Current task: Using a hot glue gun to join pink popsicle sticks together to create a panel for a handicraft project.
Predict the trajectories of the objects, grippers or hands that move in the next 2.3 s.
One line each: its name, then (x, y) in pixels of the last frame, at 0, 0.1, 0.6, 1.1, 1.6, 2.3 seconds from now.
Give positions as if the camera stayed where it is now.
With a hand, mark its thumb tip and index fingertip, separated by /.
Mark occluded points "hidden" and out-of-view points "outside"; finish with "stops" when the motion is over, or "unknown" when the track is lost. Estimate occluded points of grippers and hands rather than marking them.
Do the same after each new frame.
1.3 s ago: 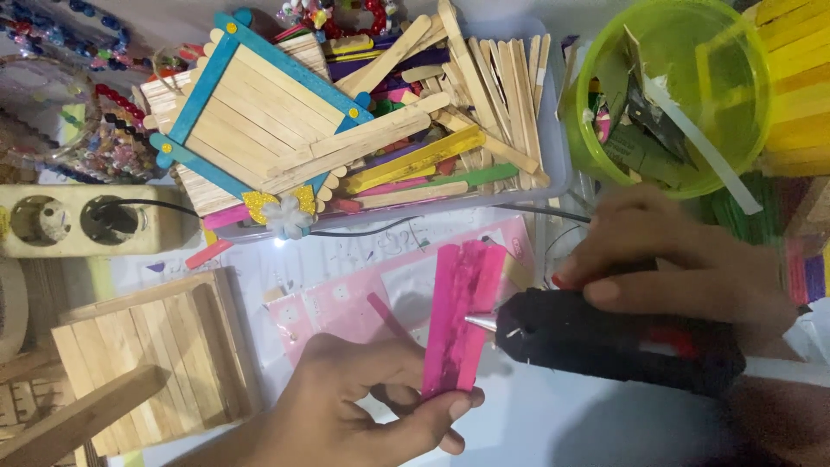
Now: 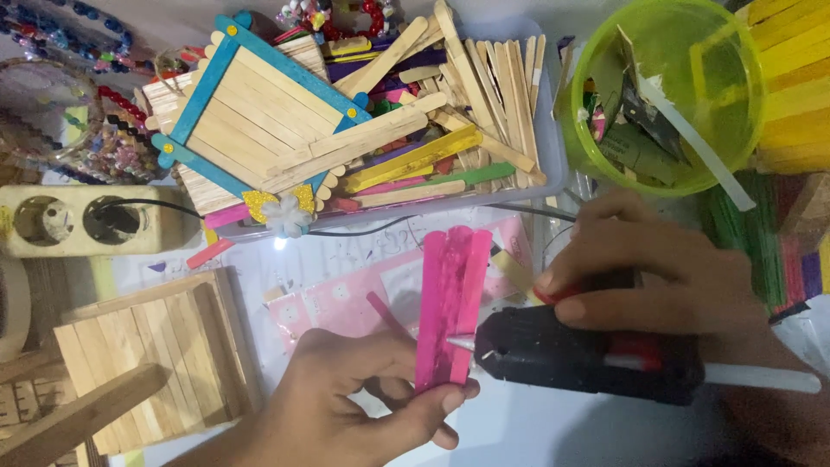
black hot glue gun: (584, 353) (587, 348) (606, 323) (584, 354) (575, 377) (620, 331)
pink popsicle stick panel: (449, 307) (453, 310) (462, 315) (442, 304) (442, 313) (461, 327)
left hand: (462, 402)/(447, 403) (464, 406)/(447, 405) (464, 410)/(457, 401) (456, 410)/(438, 411) (451, 409)/(437, 407) (460, 420)/(458, 412)
right hand: (585, 328)/(564, 312) (591, 324)/(561, 305) (615, 319)/(588, 282) (582, 338)/(553, 309) (554, 346)/(538, 331) (629, 328)/(598, 290)

